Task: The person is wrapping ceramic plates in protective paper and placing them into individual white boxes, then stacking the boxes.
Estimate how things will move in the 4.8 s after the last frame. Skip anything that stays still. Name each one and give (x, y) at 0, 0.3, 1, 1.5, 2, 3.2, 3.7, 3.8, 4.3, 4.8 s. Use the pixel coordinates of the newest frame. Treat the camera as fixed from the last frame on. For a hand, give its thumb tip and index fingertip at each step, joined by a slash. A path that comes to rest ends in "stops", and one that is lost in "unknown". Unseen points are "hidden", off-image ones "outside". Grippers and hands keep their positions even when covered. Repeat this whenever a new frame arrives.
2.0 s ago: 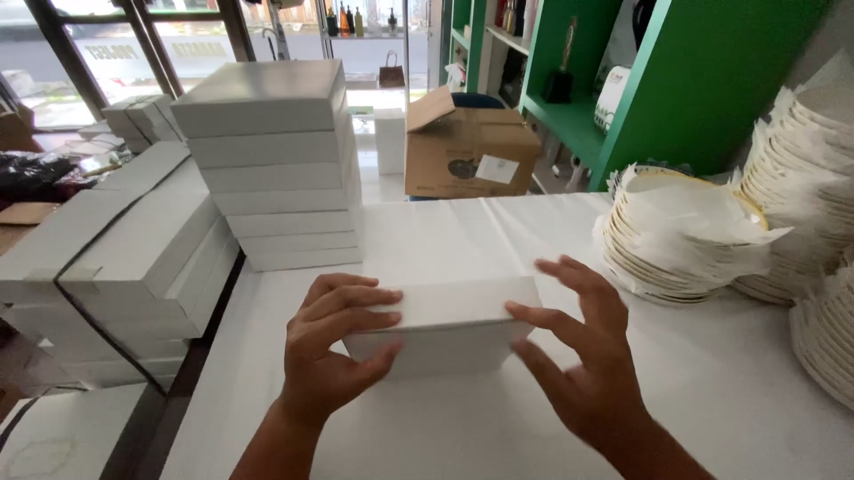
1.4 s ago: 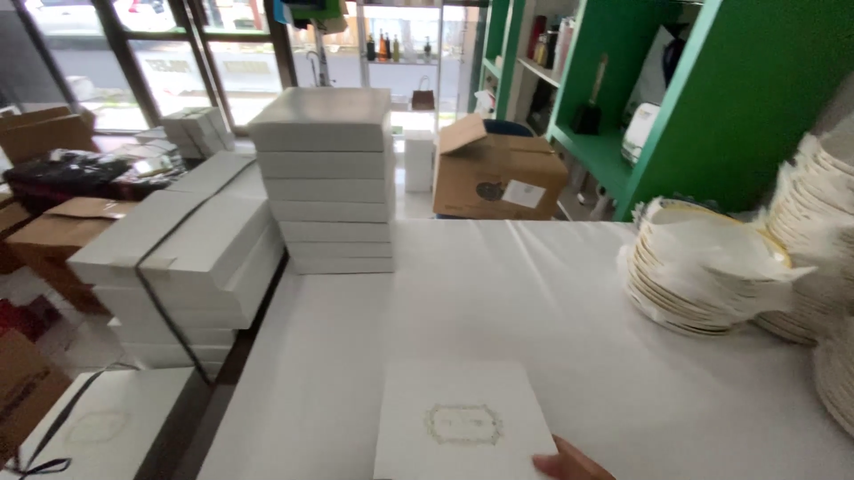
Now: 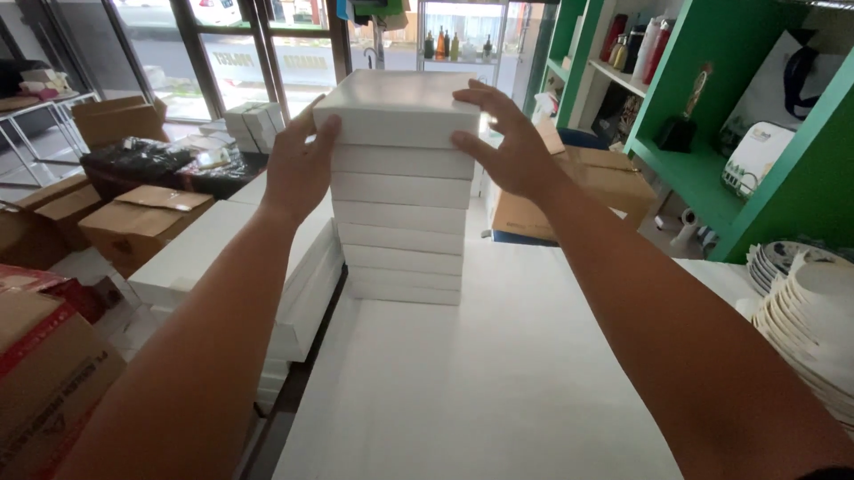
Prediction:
white cardboard plate box: (400, 108) (404, 108) (408, 105) (464, 119) stops
left hand: (334, 114)/(347, 104) (338, 114)/(346, 146) (342, 122)/(321, 120) (525, 381)/(519, 383) (511, 388)/(507, 389) (512, 392)/(511, 395) stops
right hand: (456, 136)/(455, 98) (456, 137)/(456, 101) (460, 140)/(471, 87) (604, 410)/(615, 393) outside outside outside outside outside outside

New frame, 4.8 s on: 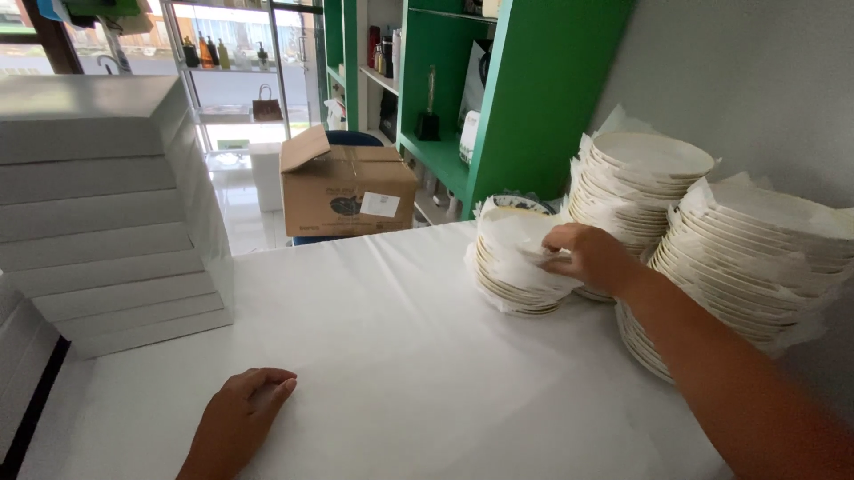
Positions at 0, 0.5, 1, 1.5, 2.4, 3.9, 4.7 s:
yellow-rimmed ceramic plate: (527, 232) (529, 219) (564, 175) (521, 144) (346, 463) (323, 461) outside
yellow-rimmed ceramic plate: hidden (532, 237) (556, 186) (514, 156) hidden hidden hidden
white protective paper sheet: (522, 231) (523, 206) (586, 143) (535, 126) (339, 469) hidden hidden
left hand: (290, 382)/(294, 384) (288, 381)/(294, 383) (289, 378)/(296, 383) (288, 369)/(313, 374) (273, 437)/(311, 412) (273, 428)/(277, 420) (277, 440)/(273, 460)
right hand: (541, 269)/(546, 256) (549, 221)/(546, 211) (587, 175)/(592, 190) (565, 194)/(571, 204) outside outside (389, 418)/(408, 409)

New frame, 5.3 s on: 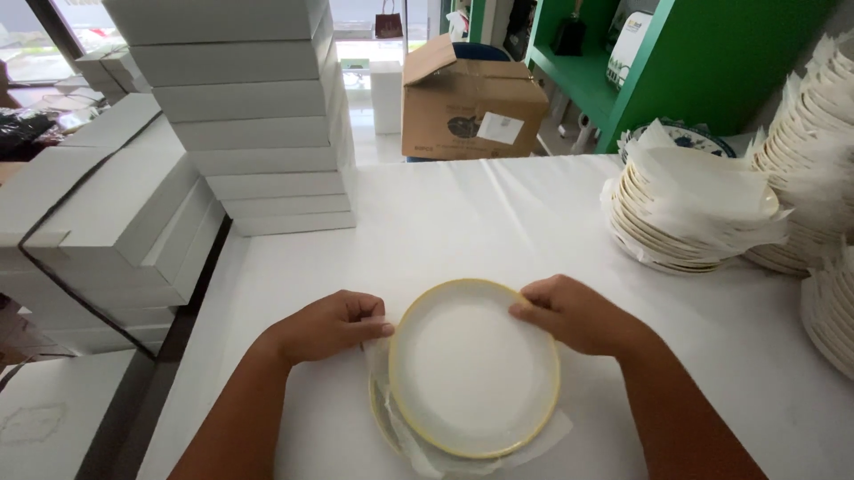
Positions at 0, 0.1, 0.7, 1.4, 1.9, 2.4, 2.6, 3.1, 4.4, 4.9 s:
yellow-rimmed ceramic plate: (474, 367) (490, 353) (628, 332) (607, 354) (601, 353) (606, 345) stops
white protective paper sheet: (447, 433) (446, 420) (464, 362) (423, 279) (425, 281) (432, 271) (430, 317) (445, 386) (452, 388) (447, 377)
left hand: (384, 327)/(379, 343) (383, 326)/(379, 342) (384, 298)/(378, 315) (359, 258)/(354, 261) (397, 270)/(385, 276) (392, 274)/(376, 281) (370, 379)/(365, 352) (394, 363)/(363, 354) (371, 326)/(368, 340) (370, 316)/(363, 321)
right hand: (518, 305)/(533, 330) (534, 294)/(550, 323) (619, 266)/(604, 282) (594, 290)/(618, 314) (581, 279)/(606, 282) (480, 289)/(480, 280) (495, 333)/(481, 326) (500, 453)/(481, 437) (427, 452)/(420, 465) (421, 461)/(417, 477)

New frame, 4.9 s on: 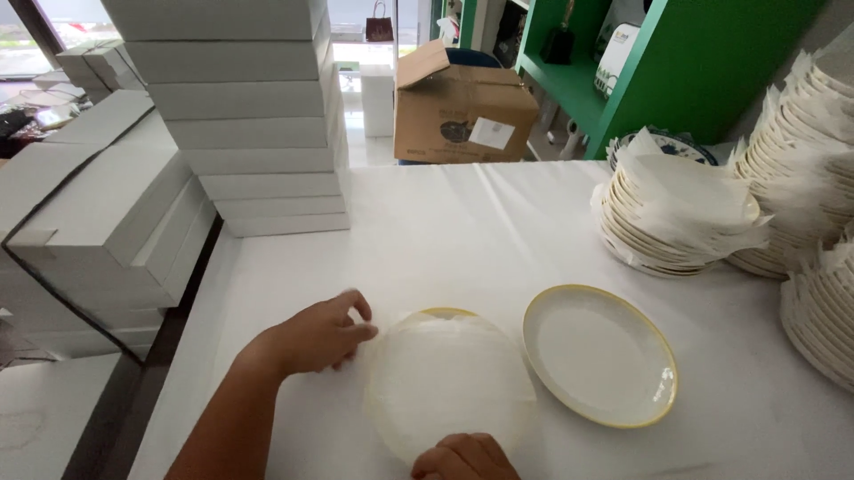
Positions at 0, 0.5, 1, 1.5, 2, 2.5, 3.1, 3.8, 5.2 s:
yellow-rimmed ceramic plate: (599, 356) (599, 356) (599, 356) (599, 356) (599, 356) (599, 356) (599, 356) (599, 356) (568, 323)
left hand: (369, 325)/(362, 330) (431, 423)/(383, 379) (419, 331)/(399, 293) (386, 322)/(388, 312) (366, 324)/(373, 328) (449, 405)/(438, 290) (451, 441)/(428, 299) (398, 311)/(395, 327) (383, 314)/(377, 330)
right hand: (422, 472)/outside (476, 346)/(490, 319) (493, 309)/(497, 322) (495, 310)/(489, 312) (500, 318)/(491, 311) (600, 304)/(607, 280) (538, 413)/(566, 417) (533, 431)/(547, 439) (636, 319)/(639, 338)

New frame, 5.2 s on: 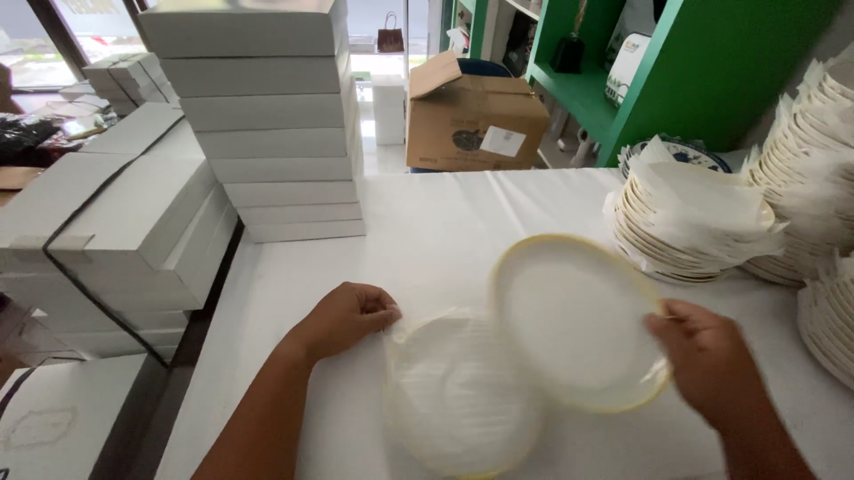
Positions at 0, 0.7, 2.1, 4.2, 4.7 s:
yellow-rimmed ceramic plate: (580, 323) (467, 376) (561, 362) stops
yellow-rimmed ceramic plate: (464, 396) (464, 396) (557, 371) hidden hidden
white protective paper sheet: (460, 389) (454, 423) (514, 408) hidden hidden
white cardboard plate box: hidden hidden hidden (36, 330) (459, 255)
left hand: (398, 314)/(392, 329) (399, 316)/(398, 329) (436, 404)/(480, 346) (34, 389)/outside (471, 277)/(438, 208)
right hand: (649, 321)/(652, 340) (531, 344)/(522, 368) (606, 348)/(586, 338) unknown

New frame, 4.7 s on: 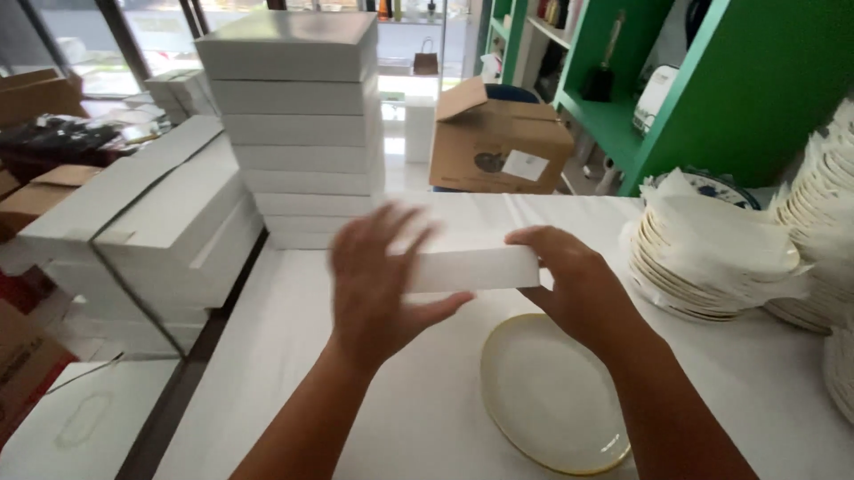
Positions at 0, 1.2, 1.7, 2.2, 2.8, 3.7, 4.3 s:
white cardboard plate box: (460, 271) (463, 291) (462, 292) (477, 301) (477, 300) (468, 291) (474, 280)
left hand: (470, 293)/(439, 225) (440, 308)/(411, 270) (441, 313)/(413, 273) (442, 317)/(410, 274) (415, 272)/(415, 292) (411, 268)/(397, 298) (433, 294)/(376, 225)
right hand: (513, 287)/(506, 243) (489, 317)/(493, 271) (496, 313)/(491, 268) (511, 307)/(544, 235) (538, 262)/(521, 273) (545, 273)/(543, 254) (551, 276)/(531, 275)

